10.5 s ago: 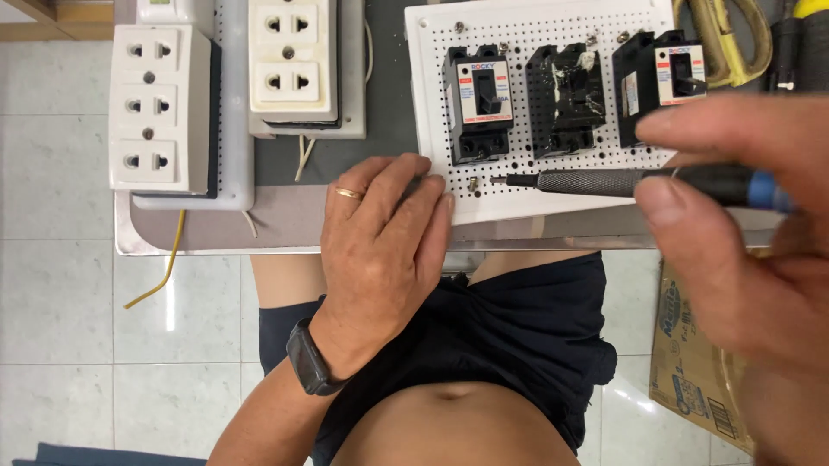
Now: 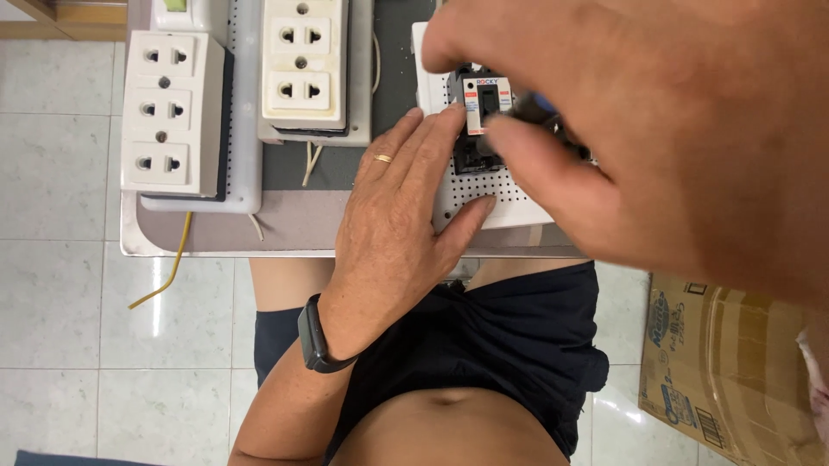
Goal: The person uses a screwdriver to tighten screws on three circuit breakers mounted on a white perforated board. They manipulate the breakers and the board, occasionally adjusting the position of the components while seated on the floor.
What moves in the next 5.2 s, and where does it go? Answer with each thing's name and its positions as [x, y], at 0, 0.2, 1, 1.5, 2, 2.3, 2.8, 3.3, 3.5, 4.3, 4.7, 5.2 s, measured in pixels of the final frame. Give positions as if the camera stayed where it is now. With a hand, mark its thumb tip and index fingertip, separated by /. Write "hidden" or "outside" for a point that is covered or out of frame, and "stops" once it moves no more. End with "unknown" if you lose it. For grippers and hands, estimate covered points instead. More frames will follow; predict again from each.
dark precision screwdriver with blue band: hidden hidden [536, 104] [548, 109] [528, 88] [523, 103] [530, 109] [537, 97] [533, 112] [512, 95] [501, 116] [507, 111]
left hand: [489, 198]/[457, 114] [488, 200]/[452, 116] [481, 210]/[450, 115] [485, 212]/[456, 118] [483, 211]/[456, 119] [480, 211]/[458, 122] [483, 211]/[455, 121] [479, 213]/[461, 125] [480, 214]/[463, 126] [483, 209]/[454, 122] stops

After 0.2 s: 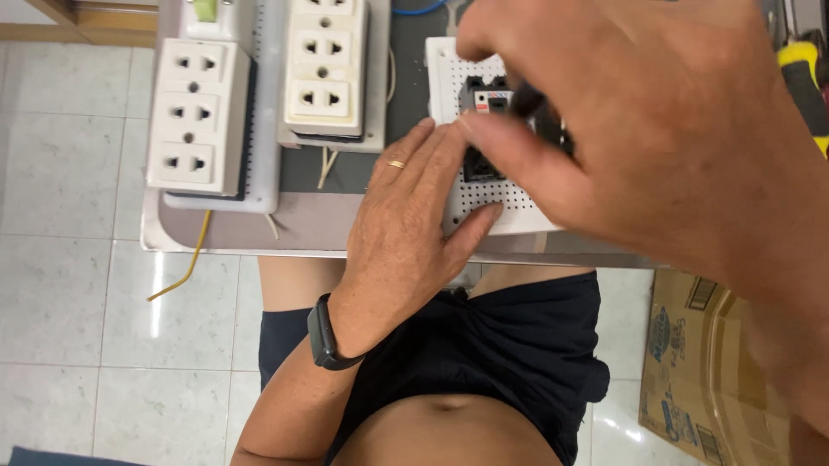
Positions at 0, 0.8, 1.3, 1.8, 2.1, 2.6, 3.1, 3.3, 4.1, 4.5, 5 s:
dark precision screwdriver with blue band: hidden [549, 112] [561, 117] [542, 97] [537, 111] [544, 117] [550, 105] [546, 119] [526, 104] [516, 122] [522, 118]

